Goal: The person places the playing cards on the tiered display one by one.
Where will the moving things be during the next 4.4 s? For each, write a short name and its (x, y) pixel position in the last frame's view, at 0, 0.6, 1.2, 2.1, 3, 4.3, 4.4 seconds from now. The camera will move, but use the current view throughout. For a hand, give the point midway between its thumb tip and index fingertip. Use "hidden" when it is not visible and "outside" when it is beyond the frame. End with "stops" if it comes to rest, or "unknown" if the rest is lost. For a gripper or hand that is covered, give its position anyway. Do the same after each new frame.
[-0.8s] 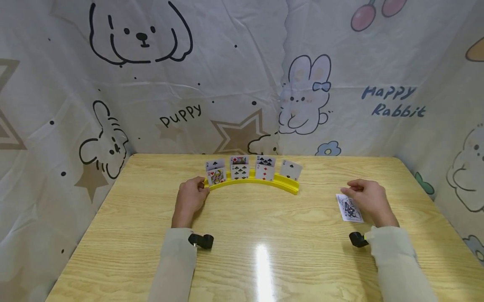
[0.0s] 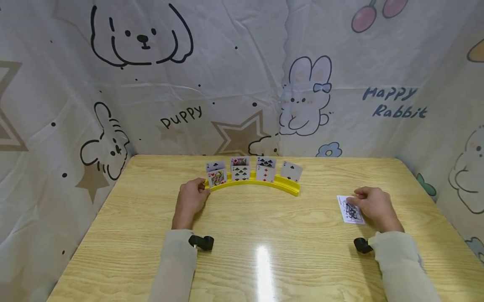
black-and-white joker playing card: (351, 210) (350, 210) (349, 212) (349, 204) (343, 194) (316, 188) (314, 187)
right hand: (347, 195) (346, 198) (346, 201) (348, 191) (347, 183) (321, 180) (319, 179)

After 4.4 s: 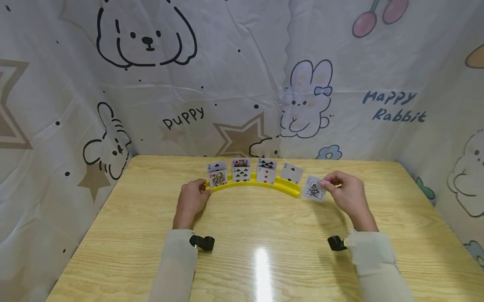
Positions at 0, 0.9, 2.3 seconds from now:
black-and-white joker playing card: (315, 189) (297, 183) (289, 183)
right hand: (319, 181) (302, 176) (292, 179)

